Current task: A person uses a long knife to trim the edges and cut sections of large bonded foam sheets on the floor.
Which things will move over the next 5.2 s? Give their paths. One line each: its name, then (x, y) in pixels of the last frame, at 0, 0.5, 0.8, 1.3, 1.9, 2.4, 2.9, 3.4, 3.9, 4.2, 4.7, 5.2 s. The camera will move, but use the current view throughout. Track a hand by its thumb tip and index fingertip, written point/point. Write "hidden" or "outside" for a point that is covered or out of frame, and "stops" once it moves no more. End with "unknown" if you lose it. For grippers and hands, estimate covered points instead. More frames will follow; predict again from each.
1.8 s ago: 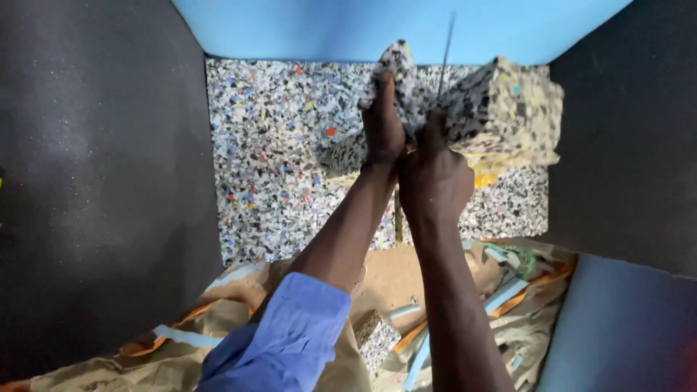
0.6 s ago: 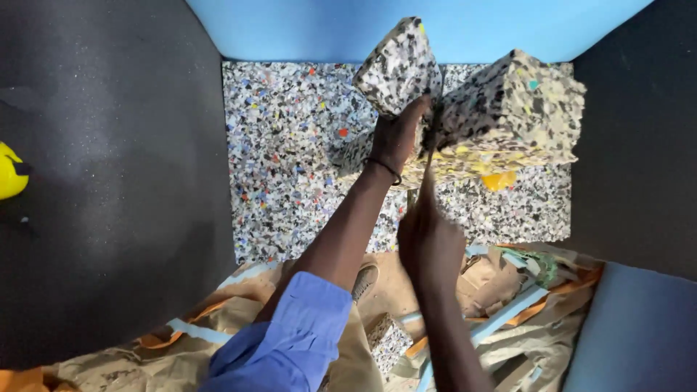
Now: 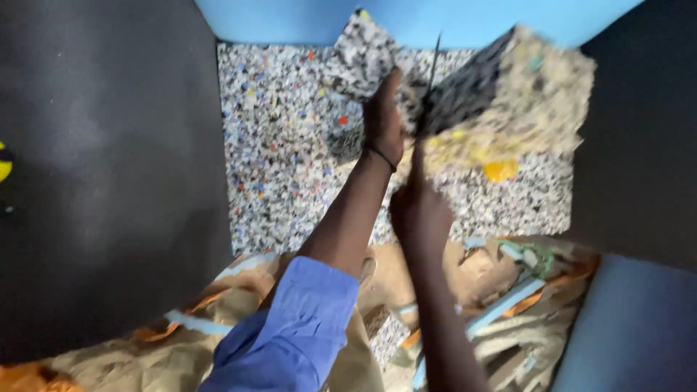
long knife: (423, 125) (417, 182) (435, 116) (400, 192) (393, 191) (415, 185) (432, 134) (485, 177) (470, 226) (474, 208) (447, 218) (429, 226)
thin speckled foam strip: (372, 68) (375, 79) (372, 100) (400, 73) (341, 92) (349, 106) (363, 111) (464, 180) (487, 140) (483, 128) (461, 120) (454, 127)
long thick speckled foam block: (501, 109) (506, 119) (512, 121) (500, 115) (493, 103) (504, 106) (511, 129) (541, 191) (524, 223) (513, 216) (497, 210) (491, 211)
left hand: (402, 78)/(402, 71) (384, 76)/(379, 87) (378, 93)/(389, 89) (421, 105)/(405, 110) (380, 99)/(379, 116) (382, 96)/(376, 113) (391, 101)/(384, 111) (478, 201)/(477, 160) (478, 184)/(452, 185) (459, 179)/(461, 177) (437, 157)/(442, 155) (444, 139)/(444, 131)
right hand: (410, 186)/(419, 164) (402, 242)/(417, 194) (423, 190)/(429, 149) (385, 255)/(400, 211) (380, 247)/(395, 203) (397, 240)/(406, 219) (417, 191)/(425, 179) (459, 214)/(467, 200) (459, 245)/(468, 233) (466, 222)/(477, 210) (431, 238)/(446, 227) (415, 252)/(424, 240)

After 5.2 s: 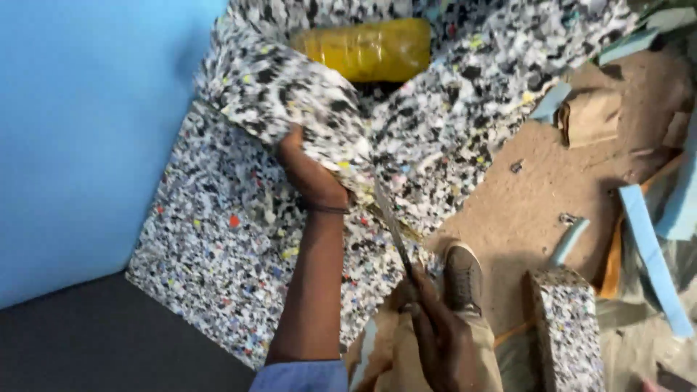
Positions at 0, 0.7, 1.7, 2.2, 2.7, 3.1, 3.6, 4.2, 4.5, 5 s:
long knife: (399, 242) (378, 192) (364, 232) (371, 260) (380, 279) (341, 225) (343, 249) (338, 254) (341, 275) (337, 291)
thin speckled foam strip: (296, 100) (349, 80) (270, 120) (265, 129) (334, 104) (287, 127) (252, 137) (197, 170) (188, 182) (239, 164)
long thick speckled foam block: (474, 103) (475, 98) (431, 117) (441, 120) (465, 114) (431, 138) (425, 142) (401, 151) (393, 158) (397, 161)
left hand: (300, 130)/(301, 115) (336, 159)/(320, 146) (281, 176)/(272, 164) (250, 189)/(251, 174) (363, 214)/(305, 177) (308, 191)/(269, 181) (278, 194)/(268, 184) (223, 220)/(236, 216) (216, 227)/(233, 205) (284, 217)/(269, 208)
right hand: (411, 300)/(413, 266) (377, 218)/(387, 234) (368, 260)/(376, 258) (382, 302)/(386, 299) (400, 323)/(395, 317) (346, 243)/(355, 248) (344, 271)/(355, 275) (353, 300)/(361, 304) (356, 323)/(364, 325) (349, 327)/(362, 337)

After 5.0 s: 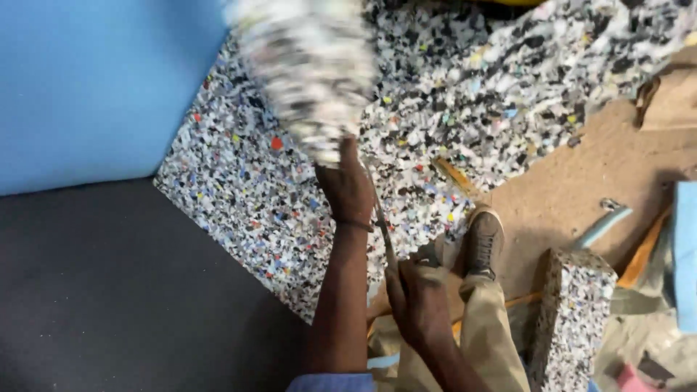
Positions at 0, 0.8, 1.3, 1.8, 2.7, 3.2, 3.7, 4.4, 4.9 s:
long knife: (384, 231) (382, 232) (431, 86) outside outside outside outside outside hidden
thin speckled foam strip: (310, 71) (229, 138) (239, 154) (319, 179) (331, 366) (405, 176) (382, 116) (365, 114) (361, 111)
long thick speckled foam block: (512, 93) (501, 100) (522, 95) (562, 63) outside (637, 114) (559, 213) stops
left hand: (350, 141)/(329, 130) (272, 180)/(288, 154) (295, 240)/(301, 230) (322, 286)/(330, 252) outside/(317, 356) (336, 120)/(346, 78) (371, 157)/(415, 114) (305, 93)/(326, 78) (288, 64)/(316, 49)
right hand: (390, 268)/(400, 279) (398, 282)/(408, 286) (454, 193)/(457, 166) (442, 159)/(420, 66) (486, 228)/(439, 167) (434, 181)/(453, 160) (382, 188)/(412, 130) (403, 191)/(412, 151) (430, 223)/(429, 181)

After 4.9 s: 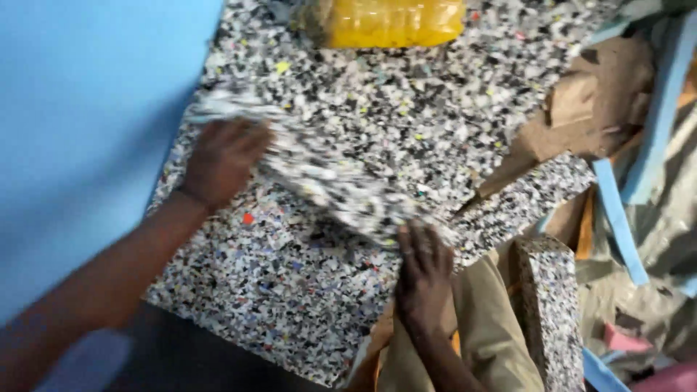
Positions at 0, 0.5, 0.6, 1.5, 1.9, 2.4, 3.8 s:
thin speckled foam strip: (327, 180) (318, 171) (318, 177) (321, 173) (319, 169) (310, 177) (327, 168)
left hand: (250, 154)/(273, 136) (255, 175)/(256, 141) (263, 181)/(260, 146) (383, 244)/(417, 224) (386, 234)/(422, 218) (402, 255)/(410, 207) (399, 194)/(396, 205)
right hand: (413, 261)/(402, 226) (408, 246)/(394, 215) (402, 253)/(390, 224) (405, 256)/(409, 222) (401, 258)/(408, 228) (399, 238)/(403, 216) (437, 209)/(451, 219)

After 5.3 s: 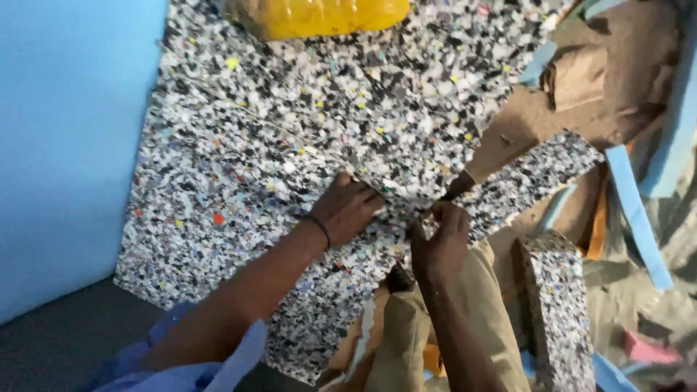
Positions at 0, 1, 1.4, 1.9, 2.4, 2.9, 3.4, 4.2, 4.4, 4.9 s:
thin speckled foam strip: (300, 169) (304, 163) (310, 163) (308, 151) (288, 171) (296, 168) (309, 173) (313, 174) (313, 173) (301, 168)
left hand: (379, 220)/(386, 199) (302, 186)/(320, 163) (315, 180)/(325, 173) (310, 188)/(318, 168) (215, 163)/(226, 141) (231, 146)/(236, 117) (252, 167)/(254, 133) (257, 151)/(254, 123) (247, 154)/(247, 124) (211, 89)/(196, 79)
right hand: (408, 224)/(428, 215) (330, 208)/(321, 173) (318, 200)/(325, 173) (314, 166)/(323, 173) (252, 212)/(248, 169) (259, 181)/(245, 141) (262, 177)/(253, 136) (256, 157)/(266, 145) (262, 160)/(271, 145) (211, 161)/(234, 128)

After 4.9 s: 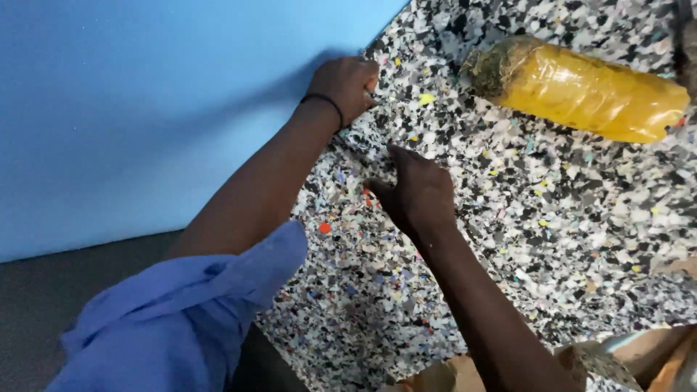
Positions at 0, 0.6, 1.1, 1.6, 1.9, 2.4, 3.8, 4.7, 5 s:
thin speckled foam strip: (436, 218) (424, 202) (432, 204) (443, 208) (444, 210) (427, 205) (445, 198) (430, 190) (419, 195)
left hand: (370, 103)/(363, 89) (385, 82)/(375, 88) (355, 95)/(354, 85) (333, 105)/(307, 118) (339, 128)/(301, 138) (329, 117)/(289, 141) (357, 167)/(310, 170) (341, 126)/(296, 133) (346, 124)/(295, 136)
right hand: (362, 181)/(393, 157) (368, 148)/(370, 142) (369, 129)/(375, 118) (344, 148)/(359, 144) (365, 140)/(385, 140) (344, 154)/(366, 123) (404, 148)/(409, 137) (363, 109)/(370, 106) (373, 119)/(376, 82)

